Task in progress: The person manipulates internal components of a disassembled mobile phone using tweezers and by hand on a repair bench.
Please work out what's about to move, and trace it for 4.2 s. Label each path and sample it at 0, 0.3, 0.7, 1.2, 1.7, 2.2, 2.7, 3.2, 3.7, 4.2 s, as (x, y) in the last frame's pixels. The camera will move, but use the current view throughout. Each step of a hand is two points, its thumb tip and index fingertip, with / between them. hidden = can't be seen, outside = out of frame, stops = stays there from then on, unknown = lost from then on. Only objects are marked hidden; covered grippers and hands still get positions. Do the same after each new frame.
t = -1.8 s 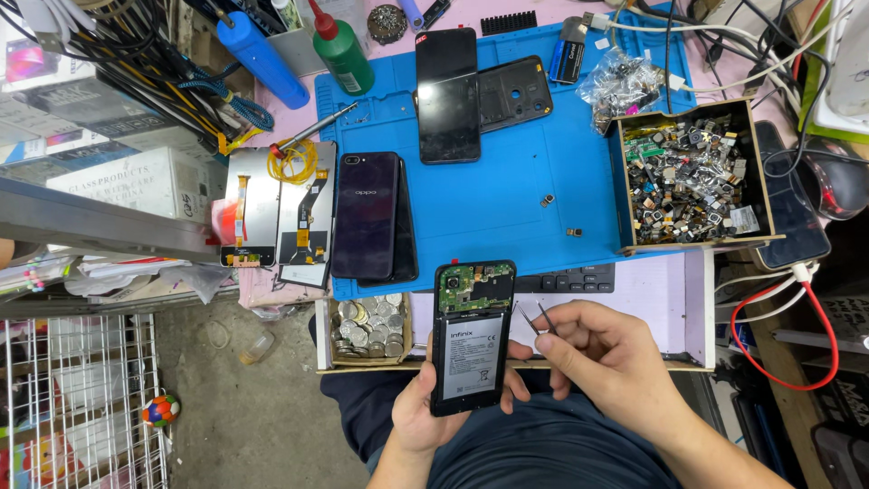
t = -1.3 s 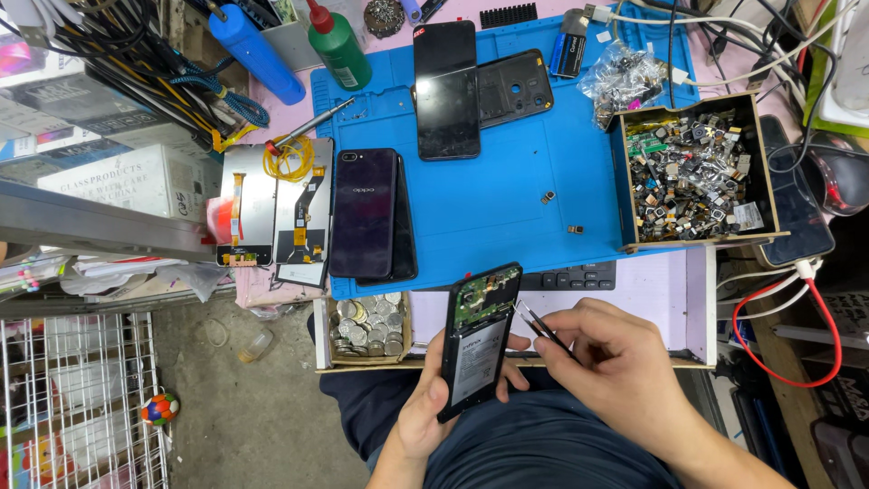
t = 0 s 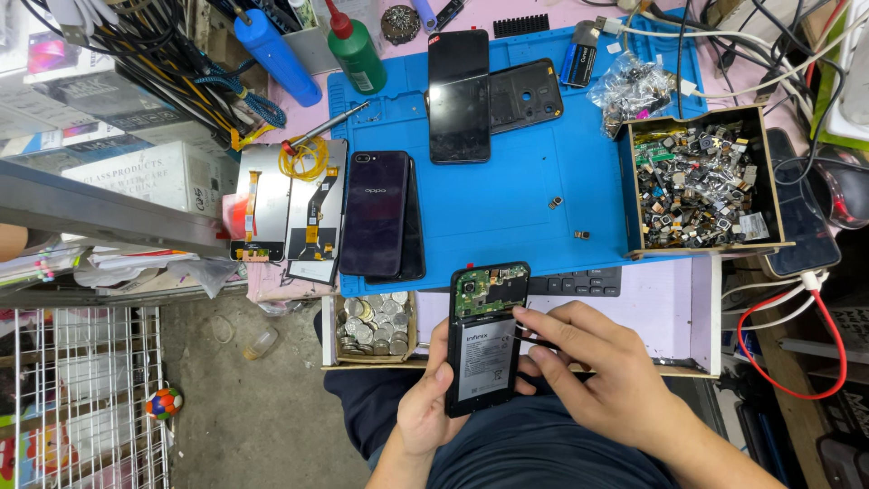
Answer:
opened Infinix phone with exposed battery: (485, 340) (488, 345) (491, 345) (490, 353) (483, 349) (499, 358) (500, 359) (504, 358) (496, 348) (486, 374)
black metal tweezers: (554, 349) (575, 305) (566, 322) (573, 328) (565, 305) (558, 302) (556, 293) (562, 289) (574, 290) (583, 299)
left hand: (441, 360)/(478, 309) (439, 366)/(479, 312) (446, 372)/(482, 315) (448, 386)/(481, 335) (436, 370)/(473, 313) (455, 384)/(490, 327) (457, 388)/(487, 325) (468, 391)/(496, 334) (462, 386)/(489, 333) (439, 387)/(486, 350)
right hand: (538, 354)/(520, 310) (573, 325)/(570, 281) (567, 332)/(557, 299) (582, 337)/(557, 309) (583, 316)/(569, 287) (578, 329)/(544, 292) (576, 320)/(543, 285) (574, 309)/(535, 279) (593, 323)/(543, 289) (591, 325)/(547, 309)

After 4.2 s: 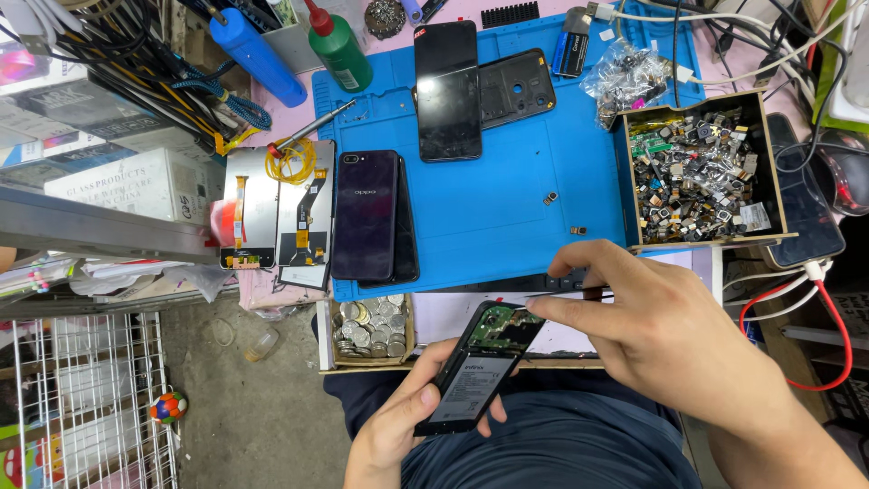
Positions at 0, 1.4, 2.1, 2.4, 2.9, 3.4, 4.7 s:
opened Infinix phone with exposed battery: (478, 369) (469, 359) (476, 362) (475, 367) (470, 353) (473, 357) (472, 345)
black metal tweezers: (573, 292) (555, 333) (568, 333) (562, 327) (548, 327) (540, 335) (517, 329)
left hand: (430, 386)/(479, 345) (414, 371)/(464, 317) (427, 384)/(470, 333) (423, 389)/(468, 329) (421, 382)/(455, 315) (426, 392)/(456, 325) (481, 332)/(488, 315)
right hand: (582, 318)/(536, 304) (549, 335)/(540, 330) (545, 326)/(546, 312) (541, 326)/(544, 311) (546, 330)/(529, 316) (540, 341)/(522, 325) (520, 336)/(515, 315)

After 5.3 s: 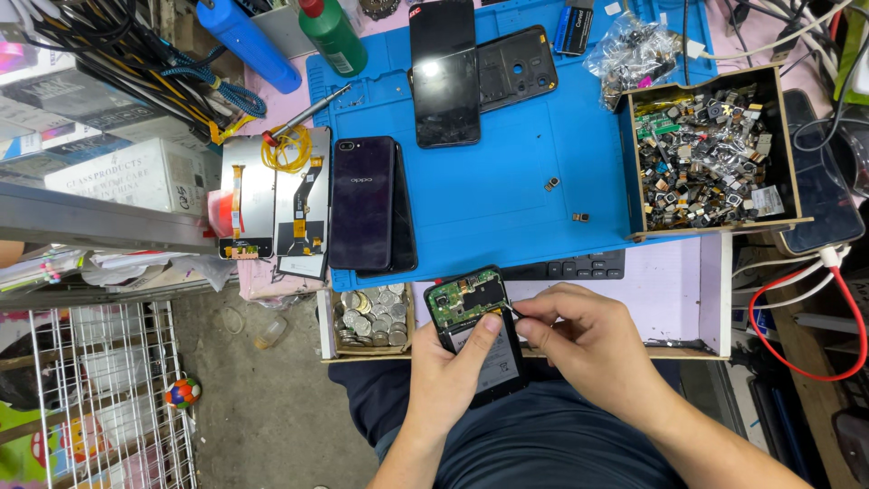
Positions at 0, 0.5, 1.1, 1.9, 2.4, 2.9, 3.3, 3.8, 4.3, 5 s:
opened Infinix phone with exposed battery: (478, 336) (480, 334) (475, 339) (472, 345) (473, 347) (482, 346) (487, 350) (487, 348) (483, 351) (491, 353)
black metal tweezers: (535, 321) (544, 327) (529, 299) (540, 311) (522, 298) (499, 322) (496, 330) (494, 331) (484, 331) (499, 344)
left hand: (492, 319)/(499, 312) (493, 316)/(499, 309) (492, 325)/(496, 314) (491, 327)/(494, 322) (491, 328)/(495, 323) (493, 337)/(490, 307) (492, 344)/(486, 307) (485, 350)/(486, 304) (479, 350)/(486, 307) (483, 361)/(489, 311)
right hand: (523, 325)/(513, 306) (518, 321)/(512, 298) (526, 304)/(507, 289) (512, 300)/(507, 282) (519, 303)/(506, 293) (512, 335)/(500, 305) (502, 342)/(493, 316) (499, 341)/(491, 317) (494, 335)/(489, 318) (501, 350)/(490, 329)

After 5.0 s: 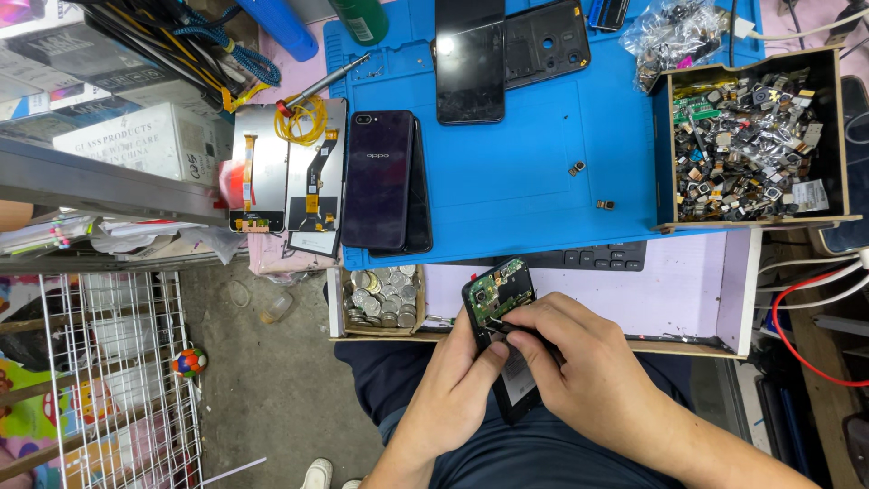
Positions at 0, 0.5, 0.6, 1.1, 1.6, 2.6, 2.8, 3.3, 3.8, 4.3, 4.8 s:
opened Infinix phone with exposed battery: (506, 340) (499, 332) (501, 332) (479, 331) (483, 333) (485, 315) (483, 320) (490, 313) (480, 320) (480, 315) (482, 343)
black metal tweezers: (516, 331) (494, 326) (501, 328) (572, 300) (547, 285) (542, 272) (543, 277) (538, 281) (536, 284) (538, 275) (555, 310)
left hand: (499, 348)/(507, 297) (493, 337)/(494, 282) (494, 338)/(498, 288) (474, 313)/(469, 268) (490, 308)/(489, 289) (494, 315)/(469, 287) (496, 318)/(472, 292) (502, 318)/(477, 288) (495, 321)/(470, 287) (493, 311)/(459, 279) (487, 324)/(477, 287)
right hand: (518, 337)/(508, 316) (513, 344)/(504, 317) (514, 340)/(505, 314) (566, 312)/(554, 269) (566, 298)/(559, 278) (566, 302)/(556, 274) (565, 302)/(557, 274) (556, 305)/(550, 278) (556, 297)/(548, 282) (556, 300)/(548, 269) (552, 320)/(543, 292)

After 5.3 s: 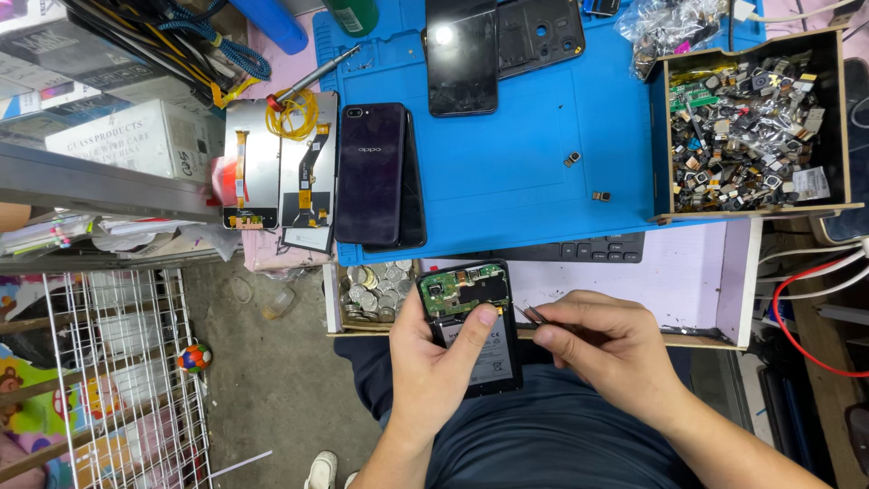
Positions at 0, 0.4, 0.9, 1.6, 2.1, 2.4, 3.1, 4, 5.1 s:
black metal tweezers: (546, 322) (546, 322) (551, 325) (525, 306) (524, 304) (526, 309) (537, 308) (530, 303) (586, 287)
left hand: (487, 308)/(473, 281) (495, 312)/(478, 282) (490, 313)/(475, 281) (498, 315)/(470, 281) (499, 319)/(475, 287) (500, 327)/(480, 289) (504, 323)/(484, 287) (493, 312)/(454, 249) (489, 315)/(445, 264)
right hand: (542, 335)/(530, 312) (546, 334)/(534, 318) (539, 323)/(541, 304) (534, 311)/(522, 281) (534, 309)/(523, 281) (539, 313)/(525, 289) (541, 315)/(529, 291) (547, 316)/(532, 291) (580, 298)/(568, 264)

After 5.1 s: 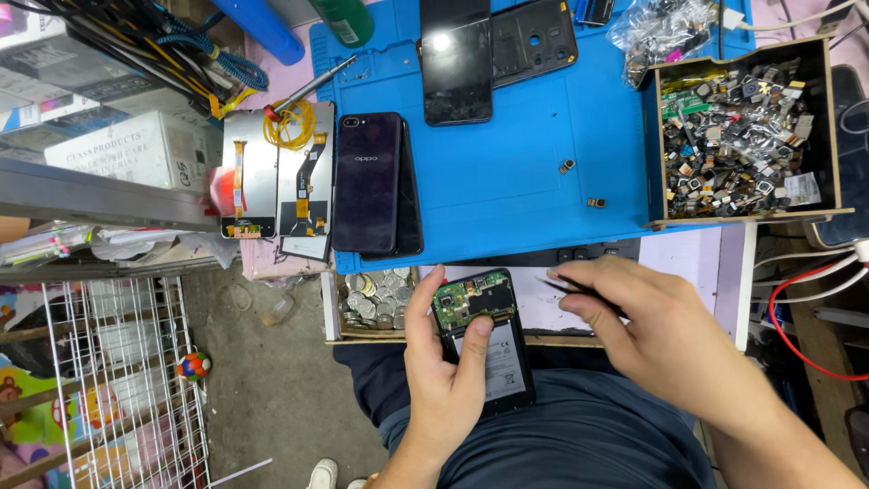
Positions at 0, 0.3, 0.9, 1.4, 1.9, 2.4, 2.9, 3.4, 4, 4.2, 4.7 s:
opened Infinix phone with exposed battery: (485, 342) (482, 345) (480, 339) (482, 327) (482, 327) (472, 327) (471, 341) (472, 346) (485, 360) (494, 373) (510, 336)
black metal tweezers: (581, 292) (553, 307) (546, 306) (548, 311) (552, 314) (535, 313) (542, 306) (544, 309) (565, 307) (561, 310) (598, 262)
left hand: (486, 320)/(442, 270) (483, 325)/(441, 271) (484, 325)/(442, 274) (487, 316)/(450, 274) (488, 316)/(457, 276) (479, 313)/(444, 282) (472, 314)/(438, 270) (479, 319)/(434, 276) (483, 324)/(442, 261) (492, 344)/(460, 270) (504, 350)/(469, 265)
right hand: (576, 303)/(564, 270) (551, 322)/(533, 305) (534, 317)/(520, 293) (535, 317)/(528, 285) (537, 321)/(528, 292) (534, 329)/(507, 291) (534, 321)/(512, 303) (539, 321)/(514, 303) (544, 317)/(532, 276) (539, 316)/(522, 263) (557, 271)/(547, 260)

